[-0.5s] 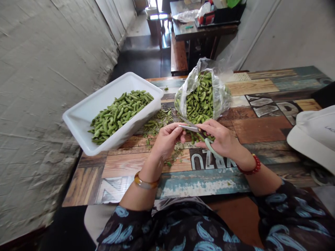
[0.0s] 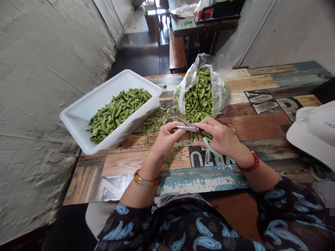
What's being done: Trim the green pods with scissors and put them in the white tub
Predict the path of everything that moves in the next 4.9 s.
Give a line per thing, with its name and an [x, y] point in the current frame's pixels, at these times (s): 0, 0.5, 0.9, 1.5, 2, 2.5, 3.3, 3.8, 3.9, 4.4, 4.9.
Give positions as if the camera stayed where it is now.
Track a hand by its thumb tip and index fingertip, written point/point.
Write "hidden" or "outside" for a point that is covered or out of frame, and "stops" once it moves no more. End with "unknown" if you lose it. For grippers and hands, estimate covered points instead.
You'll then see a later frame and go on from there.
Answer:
scissors with pale green handles: [199, 131] [209, 124] [210, 124] [211, 127] [204, 126] [199, 129] [200, 128] [200, 128] [200, 128] [205, 127] [209, 124]
green bean pod: [176, 130] [180, 121] [169, 115] [172, 119] [176, 124] [174, 123] [171, 122] [172, 124] [172, 124] [173, 132] hidden
green bean pod: hidden hidden hidden hidden [183, 122] [180, 127] [181, 124] [183, 124] [184, 124] [176, 120] hidden
left hand: [187, 130]/[187, 130] [182, 125]/[181, 119] [173, 119]/[169, 111] [186, 126]/[183, 125] [186, 125]/[183, 124] [192, 128]/[188, 132] [183, 121]/[177, 122] [185, 123]/[179, 124] [185, 123]/[179, 125] [177, 118]/[172, 120] [189, 139]/[194, 139]
right hand: [196, 143]/[191, 126] [200, 132]/[199, 119] [201, 132]/[201, 119] [201, 134]/[201, 120] [198, 138]/[197, 122] [194, 145]/[193, 128] [195, 142]/[194, 125] [195, 140]/[194, 124] [195, 140]/[194, 125] [198, 136]/[197, 124] [199, 132]/[199, 119]

